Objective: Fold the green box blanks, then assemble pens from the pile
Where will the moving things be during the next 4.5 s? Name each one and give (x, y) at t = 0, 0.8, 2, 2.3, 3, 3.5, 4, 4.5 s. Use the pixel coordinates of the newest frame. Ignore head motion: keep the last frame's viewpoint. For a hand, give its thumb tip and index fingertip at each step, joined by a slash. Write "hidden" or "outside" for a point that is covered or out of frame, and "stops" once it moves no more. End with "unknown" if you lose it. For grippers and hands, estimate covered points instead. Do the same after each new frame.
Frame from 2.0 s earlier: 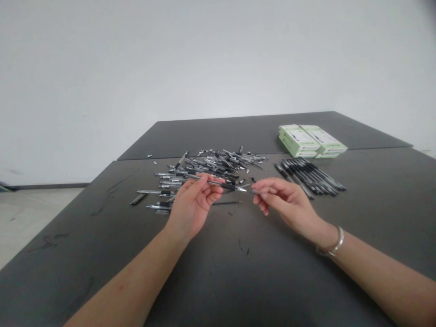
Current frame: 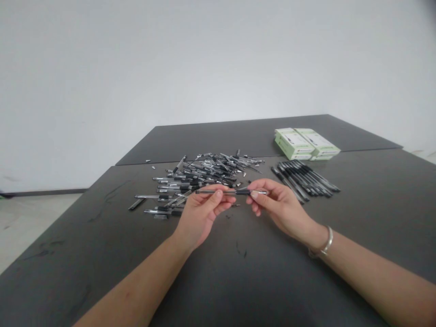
clear pen with black grip: (228, 193) (289, 176) hidden hidden hidden hidden hidden hidden
clear pen cap: (260, 193) (291, 156) hidden hidden hidden hidden hidden hidden
left hand: (225, 192)/(226, 189) (223, 193)/(225, 191) (232, 214)/(239, 214) stops
right hand: (253, 196)/(250, 191) (287, 160)/(286, 167) (268, 170)/(267, 167) (253, 160)/(249, 155) (242, 177)/(235, 172) (246, 178)/(242, 176) (242, 180)/(241, 179) (245, 178)/(245, 175)

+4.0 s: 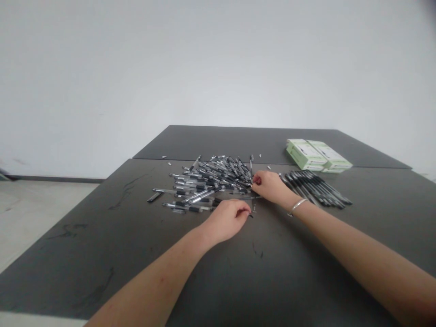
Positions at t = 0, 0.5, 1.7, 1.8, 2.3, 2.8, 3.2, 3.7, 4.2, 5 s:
black ink refill: hidden hidden hidden hidden (263, 184) (264, 192) (265, 193) (288, 186) (278, 189) (278, 186)
clear pen barrel with black grip: hidden hidden hidden hidden hidden hidden hidden (237, 191) (235, 200) (237, 191)
left hand: (246, 213)/(253, 216) (246, 213)/(253, 216) (246, 215)/(253, 218) (246, 214)/(253, 217) (231, 194)/(236, 189) (219, 189)/(221, 186) (220, 189)/(223, 186) (239, 194)/(242, 188) (241, 189)/(235, 173) (244, 195)/(249, 182)
right hand: (255, 184)/(254, 183) (258, 182)/(257, 179) (239, 193)/(240, 193) (240, 192)/(241, 193) (253, 190)/(252, 194) (260, 196)/(257, 197) (262, 196)/(258, 196) (284, 172)/(274, 184) (284, 169)/(280, 181) (276, 176)/(269, 186)

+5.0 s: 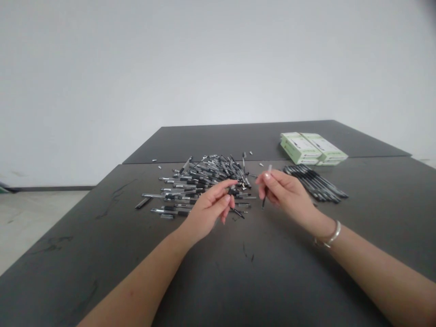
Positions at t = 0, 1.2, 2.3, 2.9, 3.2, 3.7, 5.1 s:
black ink refill: (267, 185) (247, 191) (248, 177) (246, 171) (240, 177) hidden hidden
clear pen barrel with black grip: (225, 193) (226, 199) (226, 195) (226, 192) (226, 193) (229, 201) (231, 208)
small silver pen tip: (260, 194) (260, 194) (260, 194) (259, 194) (259, 190) (251, 192) (244, 205)
left hand: (232, 197)/(238, 183) (233, 204)/(244, 195) (228, 198)/(235, 188) (227, 196)/(234, 185) (229, 197)/(234, 184) (234, 204)/(242, 194) (238, 211)/(241, 205)
right hand: (264, 176)/(258, 186) (254, 198)/(248, 193) (278, 174)/(271, 170) (263, 194)/(259, 194) (261, 189)/(260, 190) (251, 195)/(248, 191) (246, 204)/(246, 210)

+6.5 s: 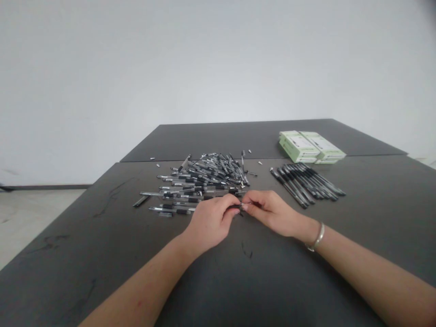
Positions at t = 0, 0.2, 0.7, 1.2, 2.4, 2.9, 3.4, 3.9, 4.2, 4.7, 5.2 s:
clear pen barrel with black grip: (231, 206) (231, 206) (218, 191) (220, 192) (226, 196) (227, 200) (228, 200) (231, 201) (233, 199) (271, 179) hidden
small silver pen tip: (243, 205) (243, 205) (231, 185) (233, 186) (238, 192) hidden hidden hidden hidden hidden hidden
clear pen cap: hidden hidden hidden (244, 201) (247, 192) (244, 195) (245, 195) (247, 197) (248, 191) (279, 161) hidden
left hand: (235, 210)/(240, 208) (235, 210)/(240, 208) (223, 193)/(225, 186) (223, 194)/(228, 188) (229, 199)/(235, 194) (232, 202)/(237, 196) (232, 204)/(235, 202) (234, 205)/(238, 202) (237, 205)/(241, 199) (227, 202)/(232, 187) (227, 205)/(232, 200)
right hand: (244, 207)/(246, 213) (244, 207)/(246, 213) (253, 192)/(248, 192) (248, 203)/(245, 202) (251, 194)/(245, 192) (247, 198)/(241, 196) (248, 196)/(243, 195) (248, 197)/(244, 198) (243, 196)/(241, 194) (272, 163)/(272, 171) (271, 180)/(277, 182)

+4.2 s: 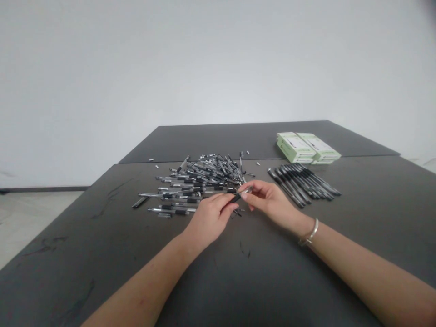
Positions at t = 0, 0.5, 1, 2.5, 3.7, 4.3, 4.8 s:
clear pen barrel with black grip: (232, 200) (268, 180) hidden hidden hidden hidden hidden
clear pen cap: (246, 192) (276, 162) hidden hidden hidden hidden hidden
left hand: (236, 205)/(239, 200) (225, 202)/(231, 188) (225, 206)/(231, 201) (224, 206)/(229, 207) (220, 200)/(225, 198) stops
right hand: (241, 196)/(240, 195) (269, 163)/(270, 172) (269, 181)/(275, 183) (233, 185)/(234, 184) (221, 176)/(223, 178) stops

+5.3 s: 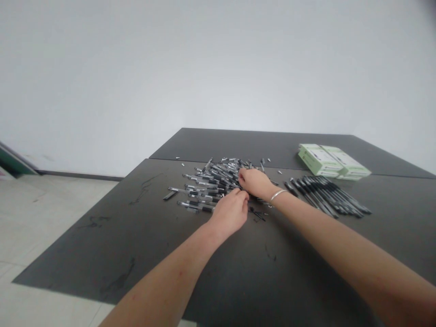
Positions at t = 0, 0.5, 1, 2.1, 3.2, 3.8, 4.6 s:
black ink refill: hidden hidden (264, 172) (291, 186) (300, 236) (303, 237) (304, 237)
left hand: (244, 201)/(248, 203) (244, 201)/(248, 203) (247, 195)/(249, 195) (250, 182)/(251, 192) (241, 175)/(243, 183) stops
right hand: (241, 177)/(242, 178) (241, 181)/(244, 183) (253, 184)/(255, 188) (291, 178)/(289, 185) (263, 212)/(274, 229) stops

